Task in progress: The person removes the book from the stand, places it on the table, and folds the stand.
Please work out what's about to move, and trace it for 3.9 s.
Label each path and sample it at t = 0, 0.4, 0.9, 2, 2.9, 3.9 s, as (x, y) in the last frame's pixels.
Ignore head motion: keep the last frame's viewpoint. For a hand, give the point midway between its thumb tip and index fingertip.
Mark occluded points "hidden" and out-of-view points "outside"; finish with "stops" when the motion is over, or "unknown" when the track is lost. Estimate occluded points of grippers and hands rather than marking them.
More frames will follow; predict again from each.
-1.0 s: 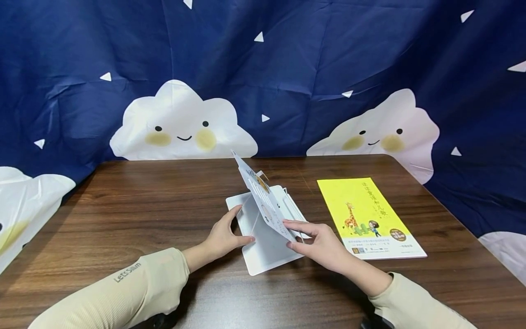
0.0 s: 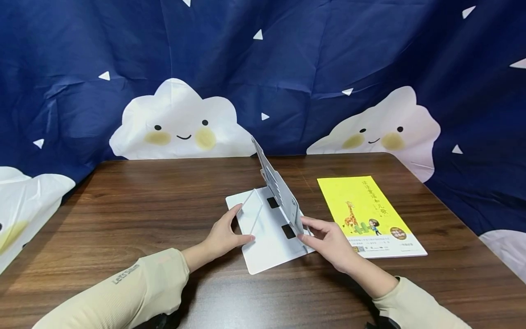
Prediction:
right hand: (303, 227) (303, 226) (305, 225) (304, 225) (304, 226) (293, 232)

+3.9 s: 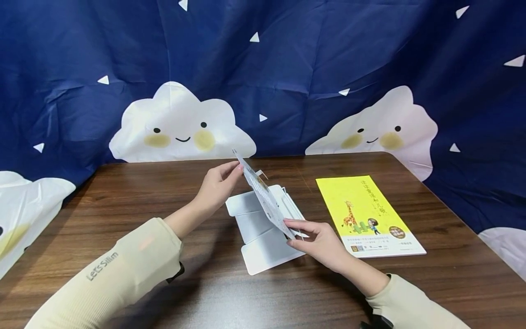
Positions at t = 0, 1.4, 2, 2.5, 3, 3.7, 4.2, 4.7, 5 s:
white folding book stand with space cartoons: (266, 218) (255, 221) (254, 227) stops
left hand: (248, 165) (219, 202) (215, 218) (214, 227) (213, 227) (215, 231) (231, 245) (227, 251) (227, 250)
right hand: (292, 232) (277, 246) (273, 251) (272, 256) (272, 256) (277, 243) (299, 213) (299, 220) (293, 226)

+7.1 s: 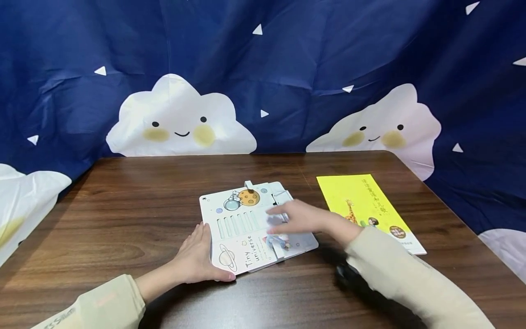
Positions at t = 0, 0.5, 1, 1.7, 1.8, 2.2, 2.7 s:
right hand: (272, 220) (252, 177) (253, 178) (279, 192) (285, 201) (299, 236) unknown

